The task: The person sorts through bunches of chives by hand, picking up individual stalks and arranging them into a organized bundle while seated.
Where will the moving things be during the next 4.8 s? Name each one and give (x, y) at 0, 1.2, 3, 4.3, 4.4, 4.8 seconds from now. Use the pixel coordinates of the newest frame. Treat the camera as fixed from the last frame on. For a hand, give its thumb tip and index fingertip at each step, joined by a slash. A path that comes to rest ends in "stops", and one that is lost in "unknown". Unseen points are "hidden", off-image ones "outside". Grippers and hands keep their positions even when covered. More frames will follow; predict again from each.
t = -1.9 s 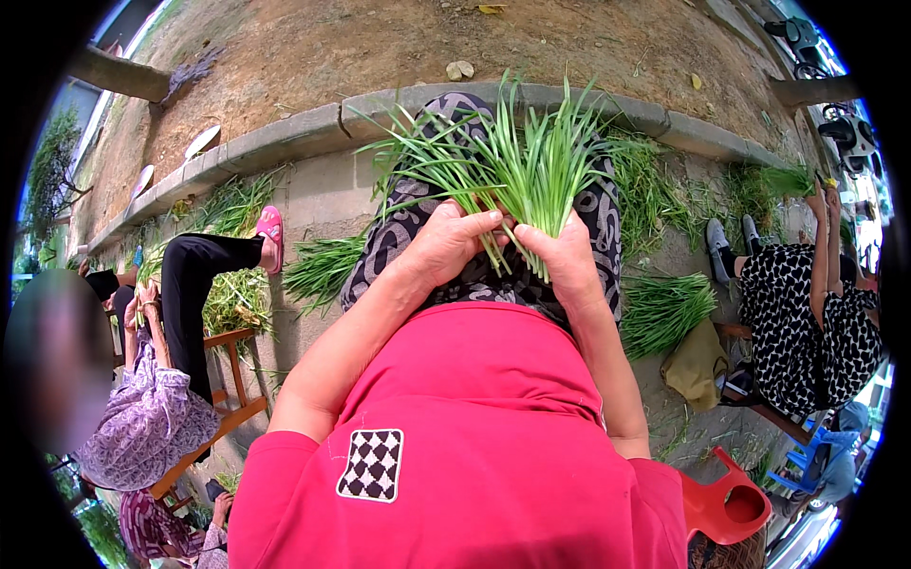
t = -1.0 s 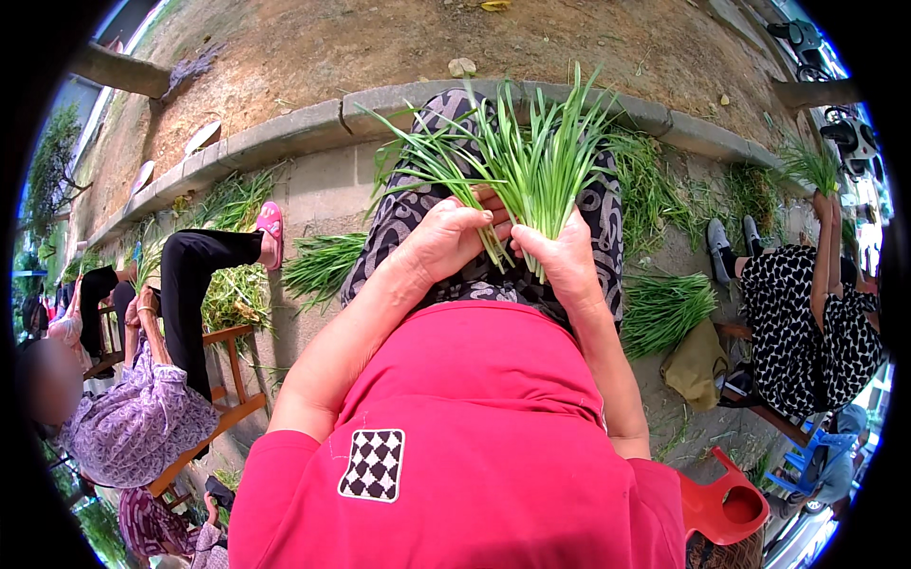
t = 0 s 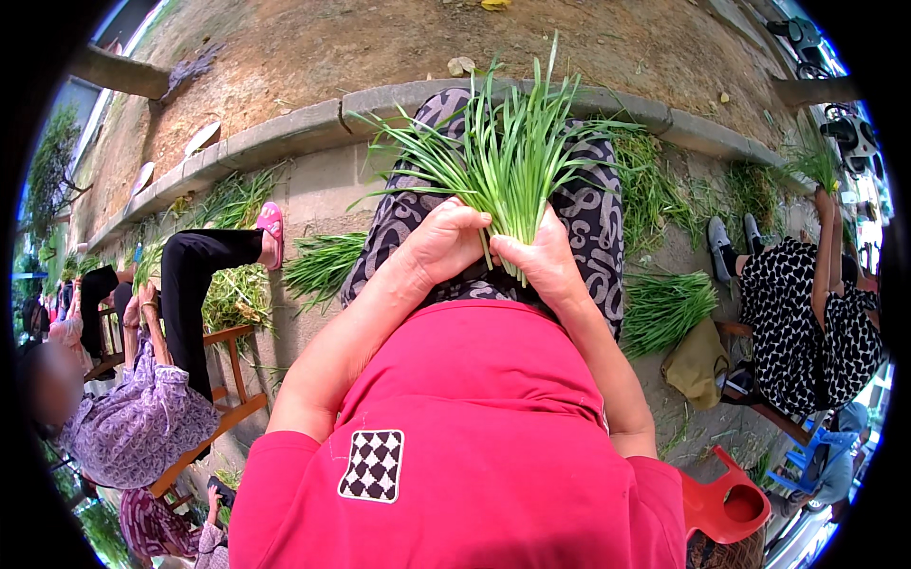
large bunch of green chives: (515, 178) (396, 214) (455, 181) (460, 169) (462, 169) (457, 176)
left hand: (487, 221)/(508, 193) (286, 150)/(298, 127) (423, 309)/(448, 299) (458, 170)/(504, 181) (459, 179)/(506, 188) (484, 228)/(499, 203)
right hand: (495, 238)/(508, 201) (520, 278)/(509, 254) (543, 247)/(525, 216) (463, 244)/(455, 234) (465, 244)/(455, 234) (451, 259)/(445, 238)

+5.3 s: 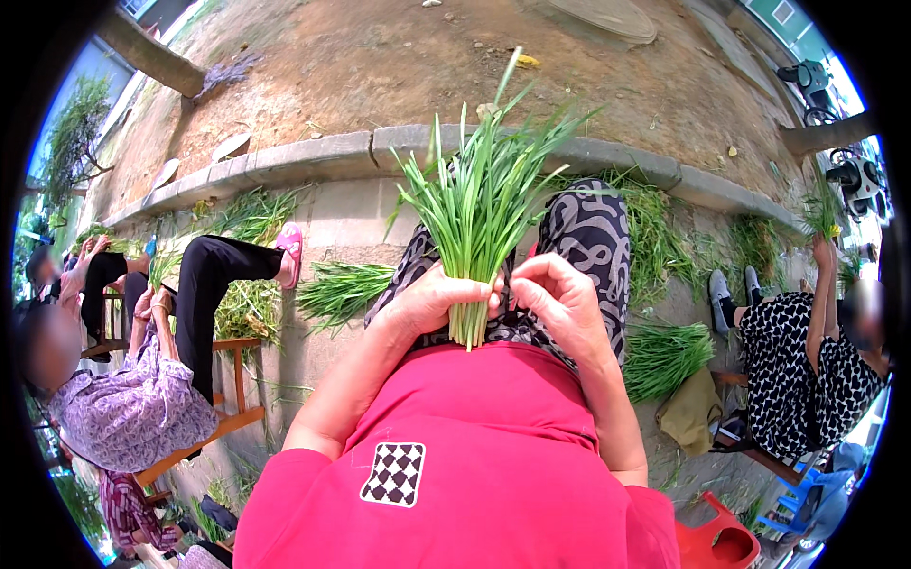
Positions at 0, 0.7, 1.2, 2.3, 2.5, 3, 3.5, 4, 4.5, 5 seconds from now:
large bunch of green chives: (474, 228) (492, 232) (498, 230) (491, 219) (491, 222) (495, 226) (560, 65) (537, 200) (529, 205) (580, 234)
left hand: (490, 290)/(501, 273) (505, 311)/(514, 292) (505, 315)/(515, 301) (481, 300)/(478, 286) (483, 302)/(481, 291) (484, 300)/(481, 290) (485, 105)/(492, 73) (452, 206)/(466, 182) (463, 217)/(477, 193) (445, 220)/(468, 200)
right hand: (518, 283)/(515, 279) (523, 206)/(519, 200) (526, 196)/(533, 190) (530, 237)/(533, 225) (528, 238)/(532, 227) (585, 208)/(583, 213) (621, 222)/(635, 207) (589, 239)/(596, 216) (544, 244)/(570, 191) (491, 241)/(493, 192)

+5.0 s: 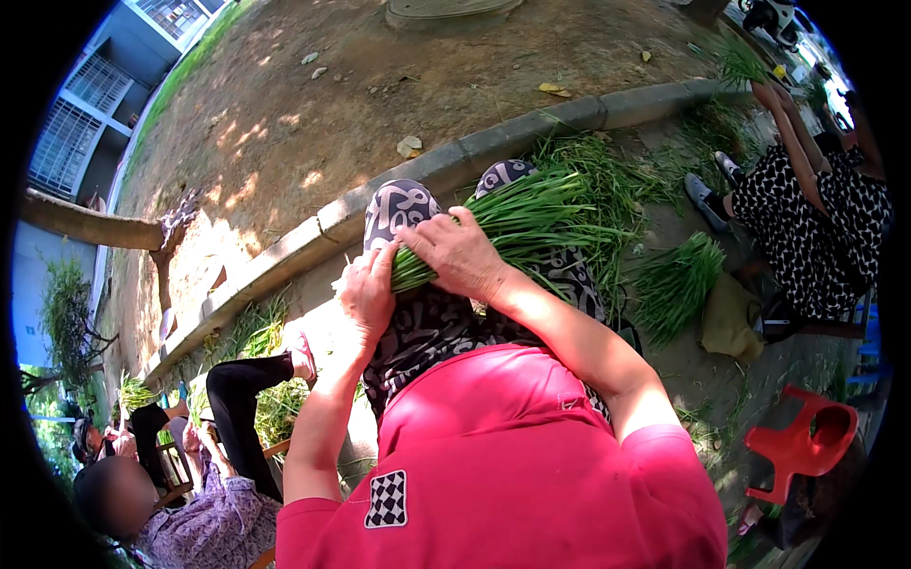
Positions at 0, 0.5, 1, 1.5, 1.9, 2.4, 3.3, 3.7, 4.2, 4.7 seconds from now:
large bunch of green chives: (505, 220) (466, 238) (475, 239) (470, 245) (469, 242) (466, 247) (464, 244) (462, 246) (464, 245) (475, 244)
right hand: (431, 268)/(405, 229) (504, 256)/(503, 192) (556, 193)/(556, 184) (561, 237)/(561, 228) (535, 197)/(532, 186) (534, 213)/(539, 207) (514, 200)/(507, 198) (499, 206)/(495, 208) (496, 213)/(496, 211) (578, 175)/(581, 168)

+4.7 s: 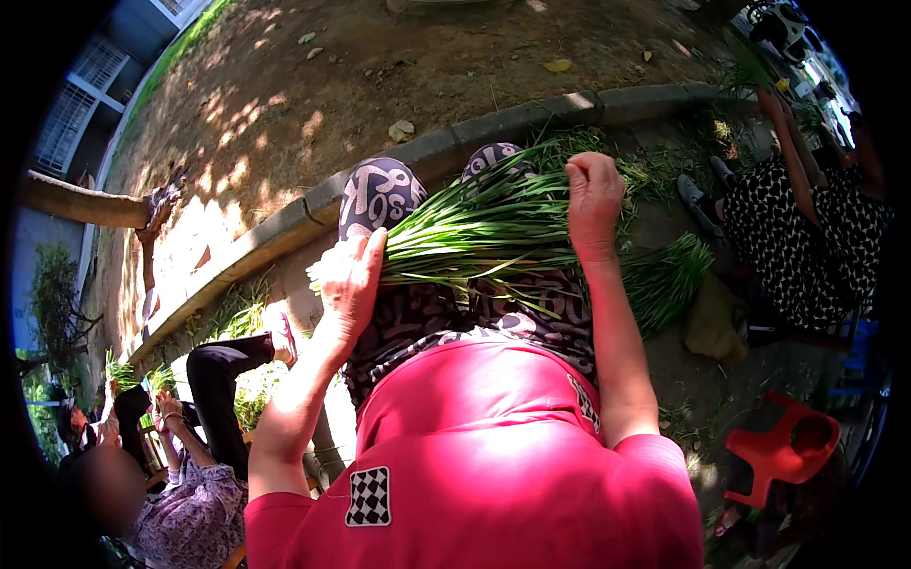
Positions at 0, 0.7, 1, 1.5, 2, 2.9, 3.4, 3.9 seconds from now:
right hand: (572, 168)/(576, 162) (469, 204)/(471, 198) (473, 198)/(478, 194) (608, 155)/(610, 148) (525, 245)/(529, 238) (483, 262)/(484, 258) (512, 229)/(518, 226) (587, 216)/(589, 211)

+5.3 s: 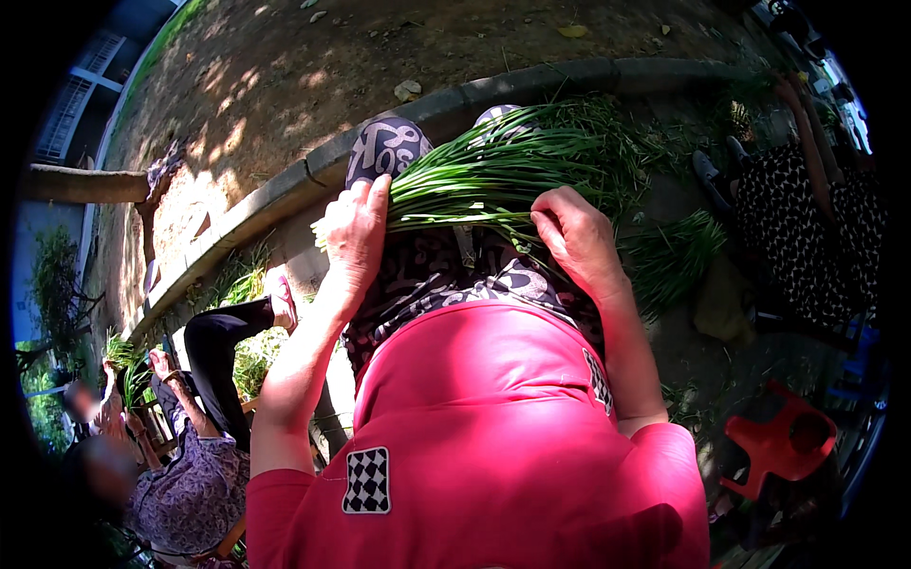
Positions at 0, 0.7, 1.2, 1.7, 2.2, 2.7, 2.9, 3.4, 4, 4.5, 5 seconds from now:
large bunch of green chives: (467, 182) (464, 182) (464, 181) (466, 180) (467, 179) (464, 174) (452, 121) (477, 168) (450, 205) stops
left hand: (374, 204)/(383, 179) (377, 205)/(385, 179) (374, 208)/(383, 184) (374, 207)/(382, 179) (379, 206)/(385, 182) (370, 199)/(380, 173) (392, 192)/(394, 167) (438, 285)/(449, 272) (416, 282)/(444, 265) (418, 283)/(438, 268) (408, 279)/(445, 265)
right hand: (539, 218)/(542, 210) (524, 250)/(530, 242) (581, 205)/(577, 204) (648, 188)/(664, 178) (531, 224)/(531, 207) (517, 255)/(516, 240) (460, 305)/(449, 286) (528, 179)/(511, 166) (698, 160)/(714, 147) (458, 273)/(447, 258) (482, 288)/(477, 268)

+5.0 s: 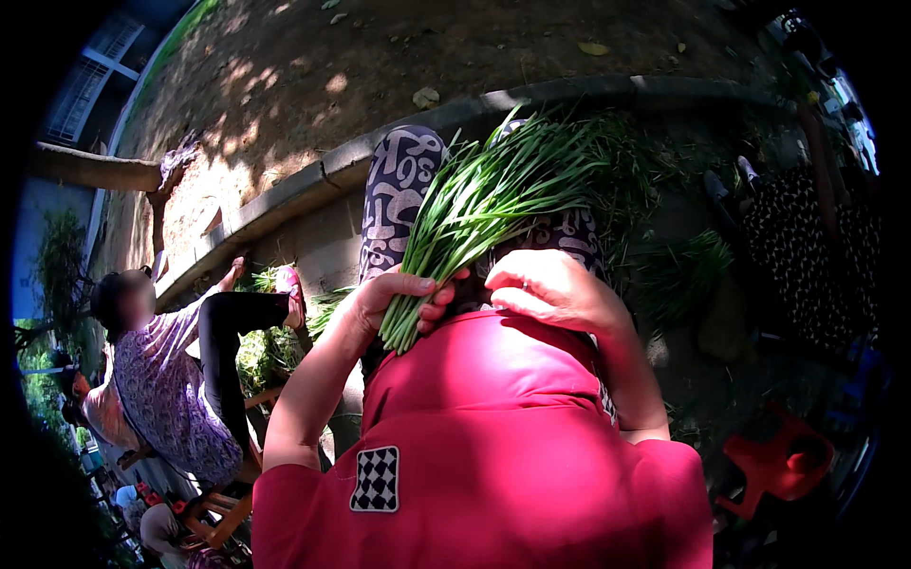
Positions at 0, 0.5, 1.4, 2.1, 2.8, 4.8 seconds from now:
large bunch of green chives: (470, 209) (475, 214) (501, 228) (499, 235) (491, 238) (497, 232)
left hand: (429, 285)/(463, 273) (442, 321)/(446, 309) (435, 291)/(429, 293) stops
right hand: (500, 297)/(496, 278) (449, 269)/(433, 253) (651, 167)/(652, 146) (583, 261)/(583, 248) (539, 164)/(535, 149) (673, 236)/(673, 227)

